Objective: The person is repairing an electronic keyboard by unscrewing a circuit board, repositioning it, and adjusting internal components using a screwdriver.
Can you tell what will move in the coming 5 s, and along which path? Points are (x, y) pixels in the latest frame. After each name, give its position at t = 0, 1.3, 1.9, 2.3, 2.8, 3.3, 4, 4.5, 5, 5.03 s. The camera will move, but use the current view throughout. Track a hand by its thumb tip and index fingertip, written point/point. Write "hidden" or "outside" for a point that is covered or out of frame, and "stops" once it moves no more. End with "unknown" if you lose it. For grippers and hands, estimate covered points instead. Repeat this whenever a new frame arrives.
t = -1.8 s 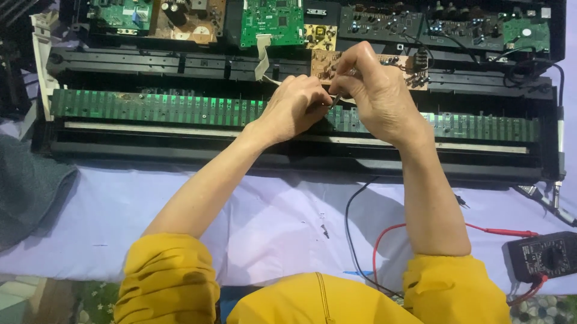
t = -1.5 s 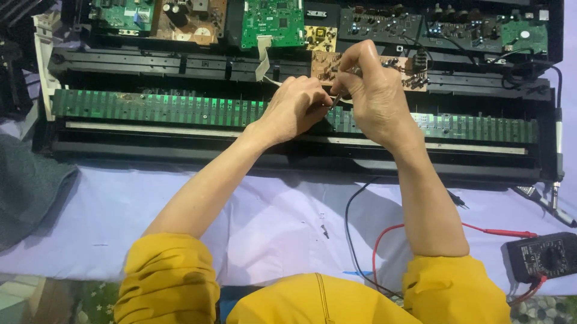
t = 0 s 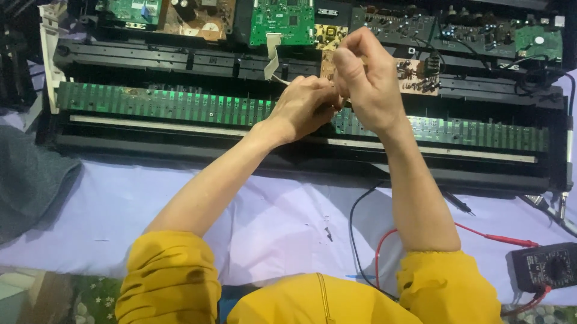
small screwdriver with clear handle: (350, 79) (357, 83) (357, 87) (355, 90) (351, 91) (355, 89) (356, 84) stops
right hand: (338, 52)/(342, 62) (363, 39)/(354, 57) (352, 50)/(364, 58) (355, 70)/(347, 55) (350, 65)/(342, 57) (361, 57)/(365, 62) (347, 66)/(355, 55) (347, 61)/(361, 51) (351, 62)/(365, 55) (351, 63)/(366, 57)

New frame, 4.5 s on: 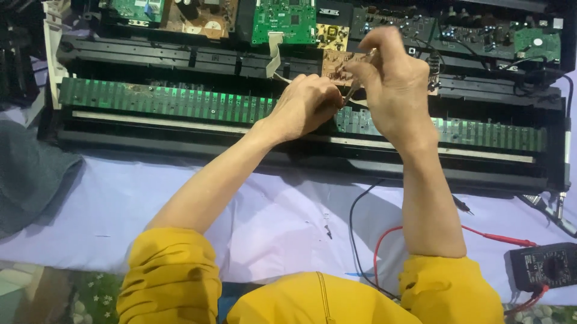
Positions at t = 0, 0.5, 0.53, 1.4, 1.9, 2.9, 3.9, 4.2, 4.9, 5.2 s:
small screwdriver with clear handle: (358, 81) (358, 81) (358, 82) (353, 87) (357, 87) (526, 112) (498, 108) (473, 74) (471, 78) (495, 77)
right hand: (350, 60)/(364, 50) (354, 60)/(368, 54) (354, 61)/(369, 56) (351, 83)/(347, 81) (357, 80)/(354, 77) (552, 77)/(554, 81) (509, 77)/(506, 78) (478, 42)/(477, 42) (467, 54)/(471, 49) (508, 48)/(504, 45)

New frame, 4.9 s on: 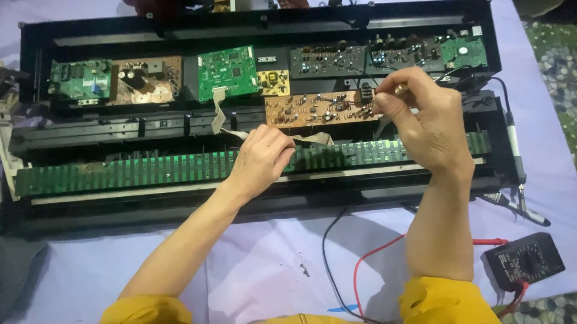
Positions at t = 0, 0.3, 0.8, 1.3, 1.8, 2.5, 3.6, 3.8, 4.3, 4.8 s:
small screwdriver with clear handle: (388, 115) (408, 111) (443, 109) (452, 124) (437, 128) (426, 134) (428, 138) (431, 140) (422, 140) (425, 135)
left hand: (292, 148)/(288, 149) (292, 148)/(288, 148) (290, 147)/(286, 149) (367, 168)/(372, 149) (354, 157)/(370, 146) (353, 155)/(370, 144) (354, 157)/(368, 147) (357, 158)/(369, 145) (355, 152)/(366, 146) (404, 154)/(402, 148)
right hand: (378, 95)/(381, 90) (411, 85)/(407, 83) (451, 87)/(450, 76) (534, 71)/(499, 117) (494, 75)/(475, 118) (462, 81)/(452, 124) (449, 94)/(433, 98) (483, 96)/(468, 93) (477, 85)/(455, 103) (456, 80)/(443, 95)

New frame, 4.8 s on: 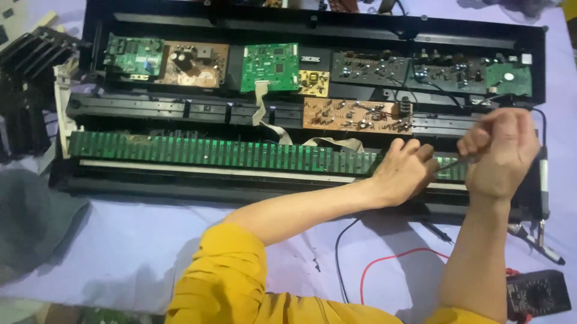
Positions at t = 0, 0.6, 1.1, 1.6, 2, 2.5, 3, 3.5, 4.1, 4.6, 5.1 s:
small screwdriver with clear handle: (462, 160) (461, 160) (476, 166) (469, 163) (470, 161) (466, 163) (459, 164) (467, 162) (470, 163) (473, 162) (476, 160)
left hand: (433, 172)/(431, 166) (436, 171)/(435, 174) (426, 171)/(425, 176) (427, 169)/(423, 178) (433, 169)/(427, 173) (423, 172)/(434, 174) (428, 175)/(426, 167) (427, 175)/(430, 172) stops
right hand: (505, 112)/(488, 124) (520, 113)/(496, 127) (534, 134)/(496, 159) (511, 133)/(470, 157) (470, 125)/(480, 137) (480, 144)/(472, 139) (471, 126)/(459, 168) (484, 132)/(480, 141) (482, 163)/(463, 152) (482, 157)/(468, 138) (484, 160)/(471, 137)

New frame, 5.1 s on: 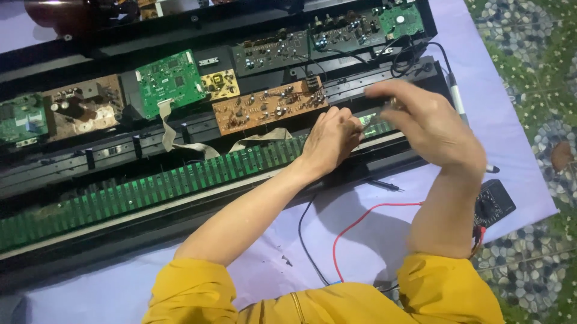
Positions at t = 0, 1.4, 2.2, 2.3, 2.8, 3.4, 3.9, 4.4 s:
small screwdriver with clear handle: (380, 113) (378, 120) (377, 119) (375, 120) (378, 122) (410, 103) (393, 114) (394, 116)
left hand: (360, 134)/(358, 132) (361, 137)/(355, 135) (354, 133)/(351, 136) (354, 132)/(354, 135) (354, 132)/(355, 134) (359, 134)/(354, 132) (355, 134)/(353, 133) (347, 131)/(356, 131)
right hand: (387, 111)/(370, 93) (383, 103)/(378, 107) (385, 97)/(386, 98) (386, 98)/(386, 99) (389, 102)/(390, 103) (458, 71)/(440, 68) (440, 55)/(422, 69) (457, 65)/(431, 104)

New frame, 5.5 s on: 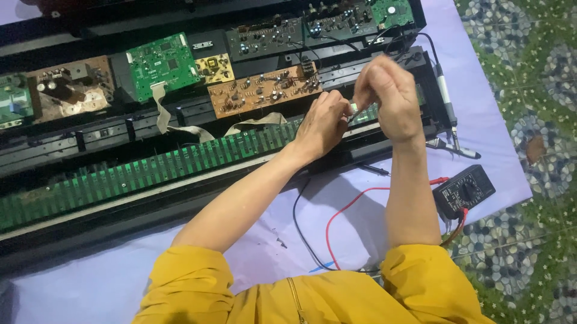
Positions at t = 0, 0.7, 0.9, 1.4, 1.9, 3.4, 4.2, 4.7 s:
left hand: (339, 119)/(348, 111) (348, 122)/(347, 120) (348, 120)/(348, 119) (349, 125)/(348, 122) (350, 122)/(350, 121) stops
right hand: (371, 68)/(360, 90) (375, 62)/(360, 100) (393, 55)/(373, 66) (377, 60)/(355, 100) (396, 63)/(372, 100) (388, 80)/(385, 76) (376, 81)/(378, 84) (377, 81)/(379, 81)

